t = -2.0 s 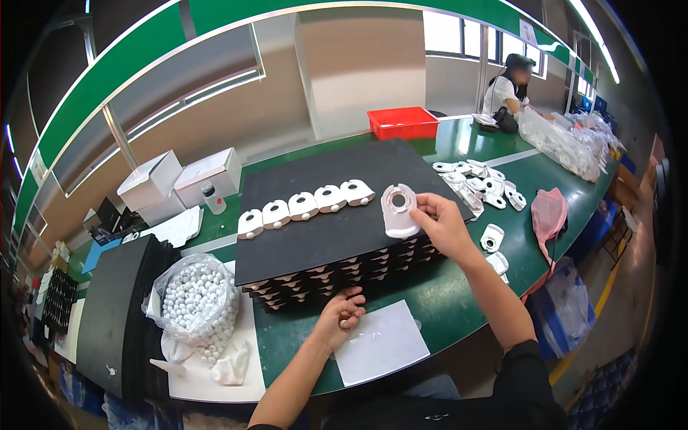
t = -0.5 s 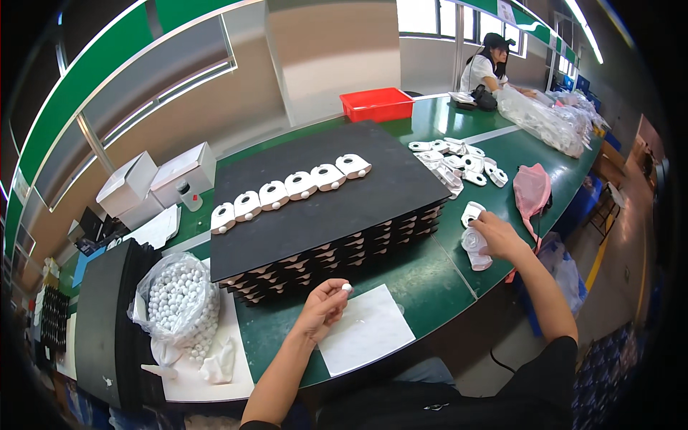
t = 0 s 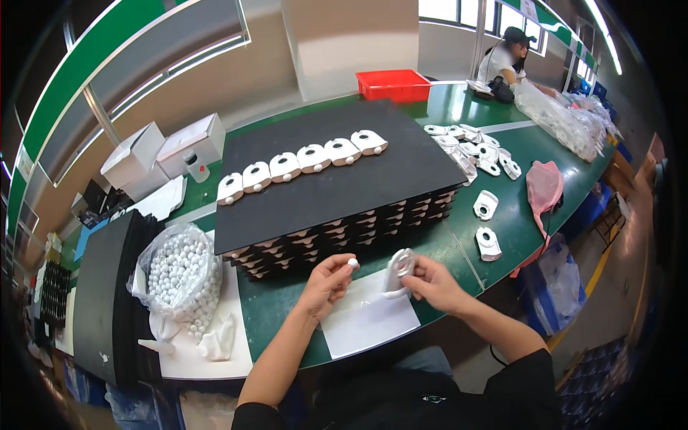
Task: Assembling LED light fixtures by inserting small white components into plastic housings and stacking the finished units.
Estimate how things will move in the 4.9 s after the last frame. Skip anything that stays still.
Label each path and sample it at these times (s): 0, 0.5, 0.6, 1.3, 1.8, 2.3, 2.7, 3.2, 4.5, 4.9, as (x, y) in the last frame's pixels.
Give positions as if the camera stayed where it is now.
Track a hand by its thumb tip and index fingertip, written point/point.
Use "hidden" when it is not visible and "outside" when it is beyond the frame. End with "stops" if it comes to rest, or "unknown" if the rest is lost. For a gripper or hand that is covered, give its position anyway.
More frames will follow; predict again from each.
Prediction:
white plastic housing: (399, 273) (369, 298) (372, 299) (392, 281) (401, 265) (398, 265) (383, 270) (404, 131) (396, 138) (396, 138)
white plastic housing: (488, 244) (488, 244) (488, 244) (488, 244) (488, 244) (488, 244) (488, 244) (488, 244) (419, 252) (373, 296)
small white ball: (353, 262) (352, 262) (354, 262) (359, 267) (370, 276) (372, 279) (365, 290) (411, 145) (403, 146) (403, 146)
left hand: (352, 266)/(355, 259) (352, 266)/(354, 260) (352, 266)/(354, 260) (360, 274)/(360, 262) (373, 283)/(374, 270) (373, 287)/(372, 275) (377, 299)/(369, 267) (330, 253)/(346, 254) (340, 262)/(346, 253) (340, 260)/(344, 254)
right hand: (405, 280)/(403, 271) (383, 301)/(383, 294) (384, 301)/(384, 294) (394, 286)/(390, 278) (403, 270)/(397, 266) (399, 270)/(391, 264) (389, 274)/(383, 266) (411, 126)/(415, 121) (435, 259)/(435, 255) (385, 299)/(383, 293)

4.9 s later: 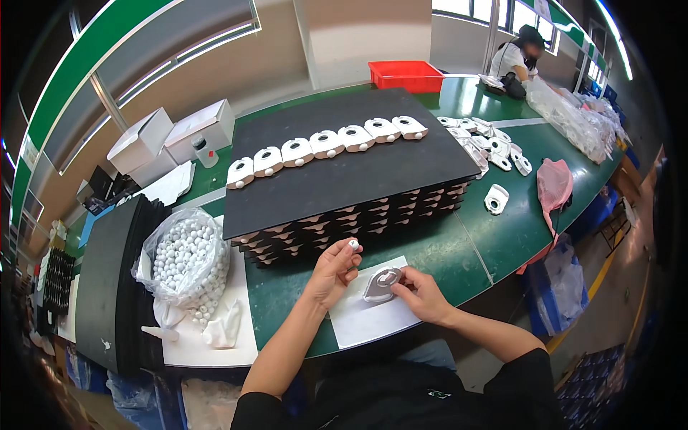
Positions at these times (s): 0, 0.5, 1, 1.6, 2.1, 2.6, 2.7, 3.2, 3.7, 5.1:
white plastic housing: (383, 285) (385, 287) (406, 262) (409, 258) (397, 263) (434, 127) (440, 115) (436, 121) (432, 126) (432, 126)
small white ball: (354, 244) (355, 245) (366, 253) (385, 270) (381, 282) hidden hidden hidden hidden hidden
left hand: (351, 247)/(355, 242) (351, 249)/(354, 240) (365, 259)/(364, 250) (385, 278)/(384, 269) (392, 295)/(379, 272) (381, 283)/(353, 235) (380, 276)/(356, 235) (370, 269)/(350, 236) (358, 267)/(359, 248) (363, 274)/(338, 240)
right hand: (395, 289)/(393, 282) (397, 289)/(396, 283) (406, 269)/(399, 263) (411, 262)/(405, 255) (403, 271)/(394, 263) (446, 134)/(448, 121) (449, 115)/(453, 108) (431, 115)/(432, 123) (481, 199)/(490, 183) (495, 164)/(499, 157)

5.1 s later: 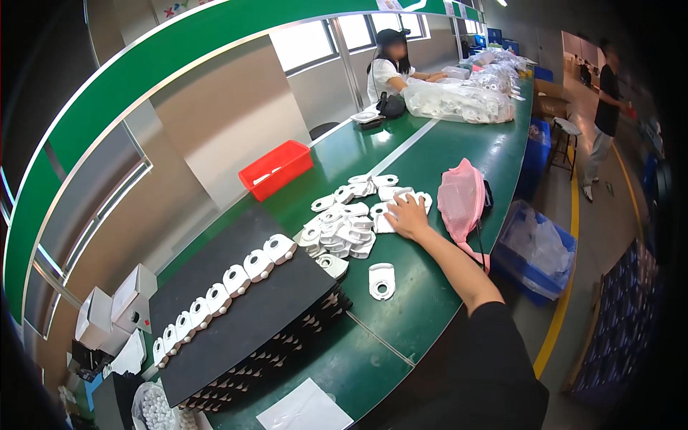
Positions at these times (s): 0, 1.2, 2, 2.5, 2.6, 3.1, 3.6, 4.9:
white plastic housing: hidden hidden hidden hidden hidden (386, 236) (358, 338) (371, 326)
pile of white plastic housings: (359, 216) (356, 227) (378, 231) (375, 236) (374, 236) (369, 255) stops
left hand: (241, 429)/(209, 415) outside outside outside outside outside outside (145, 396)/(143, 403)
right hand: (388, 217)/(391, 205) (349, 204)/(364, 181) (299, 227)/(315, 203) (337, 233)/(328, 225) (343, 234)/(334, 226) (383, 244)/(376, 234) (351, 347)/(361, 328) (377, 325)/(377, 324)

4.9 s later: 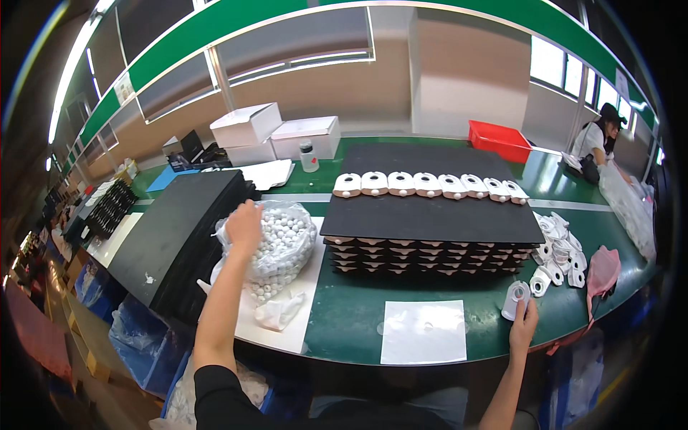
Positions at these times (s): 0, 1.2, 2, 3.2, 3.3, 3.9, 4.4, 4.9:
white plastic housing: (516, 300) (513, 301) (440, 320) (468, 297) (468, 294) (463, 295) (436, 269) (341, 212)
handful of small white balls: hidden (356, 206) (410, 298) (419, 294) (421, 294) (424, 298) (422, 295) (404, 299)
left hand: (262, 209)/(251, 212) (360, 200)/(364, 214) (426, 284)/(434, 286) (431, 303)/(433, 293) (434, 303)/(436, 294) (438, 310)/(437, 300) (441, 303)/(436, 297) (418, 294)/(426, 283)
right hand: (522, 302)/(520, 302) (520, 302)/(517, 305) (449, 327)/(449, 323) (468, 301)/(465, 293) (467, 299)/(464, 291) (462, 301)/(460, 292) (449, 274)/(448, 260) (348, 207)/(355, 200)

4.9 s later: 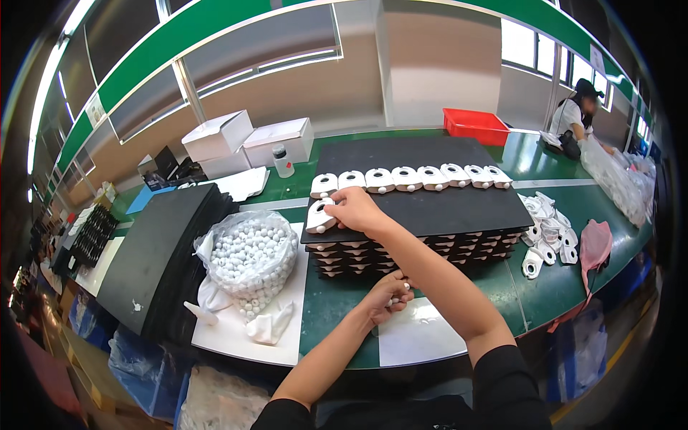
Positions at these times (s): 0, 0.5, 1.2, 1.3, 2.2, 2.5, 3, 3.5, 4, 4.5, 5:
white plastic housing: (532, 263) (532, 263) (499, 301) (496, 306) (432, 314) (433, 315) (425, 323) (464, 293) (459, 295) (452, 284) (359, 214)
handful of small white balls: (396, 298) (395, 300) (397, 297) (398, 296) (394, 298) (394, 299) (397, 301) (409, 299) (410, 300) (406, 297) (386, 294)
left hand: (409, 291)/(415, 278) (411, 275)/(414, 280) (414, 279)/(417, 273) (414, 280)/(416, 275) (412, 275)/(415, 273) (413, 276)/(416, 271) (416, 281)/(420, 272) (431, 301)/(433, 294) (432, 305)/(434, 296) (429, 302)/(426, 295) (397, 272)/(403, 269)
right hand: (327, 210)/(334, 202) (450, 250)/(454, 235) (514, 292)/(511, 276) (511, 297)/(509, 278) (444, 319)/(443, 313) (445, 318)/(445, 313) (441, 324)/(440, 317) (464, 299)/(459, 290) (462, 299)/(457, 291) (456, 288)/(452, 281) (370, 205)/(372, 194)

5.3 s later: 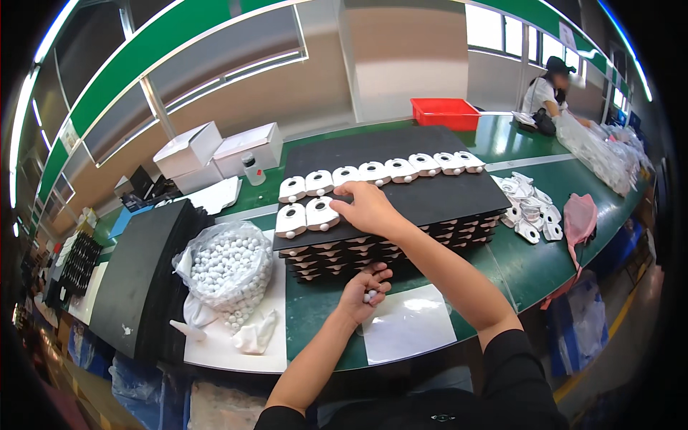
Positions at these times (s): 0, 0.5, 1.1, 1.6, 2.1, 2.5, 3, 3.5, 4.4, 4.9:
white plastic housing: hidden (526, 215) (487, 286) (461, 281) (414, 308) (418, 308) (434, 291) (437, 280) (416, 265) (353, 203)
handful of small white balls: (371, 296) (372, 291) (370, 293) (372, 293) (371, 299) (376, 298) (384, 298) (391, 292) (385, 288) (372, 299)
left hand: (378, 283)/(382, 267) (378, 270)/(387, 266) (374, 279)/(379, 274) (374, 263)/(382, 275) (387, 268)/(396, 264) (393, 274)/(396, 275) (400, 279)/(407, 273) (414, 297)/(415, 285) (411, 296)/(408, 283) (385, 276)/(393, 269)
right hand: (336, 204)/(340, 194) (522, 217)/(528, 208) (491, 292)/(492, 277) (477, 287)/(474, 278) (428, 311)/(427, 306) (431, 311)/(430, 305) (438, 295)/(434, 288) (443, 284)/(436, 277) (429, 271)/(426, 261) (364, 193)/(367, 187)

